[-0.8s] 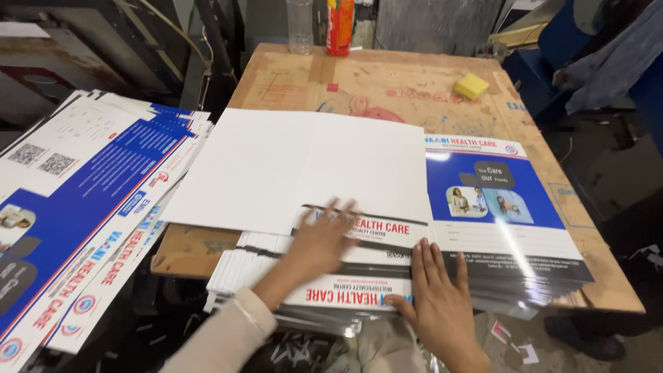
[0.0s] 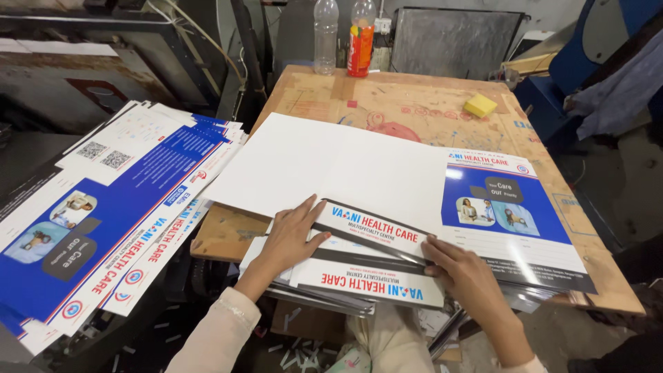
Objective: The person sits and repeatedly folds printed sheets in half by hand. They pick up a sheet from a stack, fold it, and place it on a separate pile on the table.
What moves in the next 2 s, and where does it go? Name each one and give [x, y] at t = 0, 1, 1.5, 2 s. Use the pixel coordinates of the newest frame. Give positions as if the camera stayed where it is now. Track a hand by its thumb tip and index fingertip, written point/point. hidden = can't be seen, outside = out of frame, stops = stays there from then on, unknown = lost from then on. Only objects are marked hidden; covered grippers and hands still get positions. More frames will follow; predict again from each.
blue and white printed folder sheet: [331, 181] [322, 250] [90, 206] [104, 212]
left hand: [327, 235]/[321, 200] [123, 234]/[122, 227] outside [20, 242]/outside
right hand: [433, 270]/[427, 242] [511, 171]/[514, 153] [387, 293]/[374, 246] [393, 288]/[382, 266]

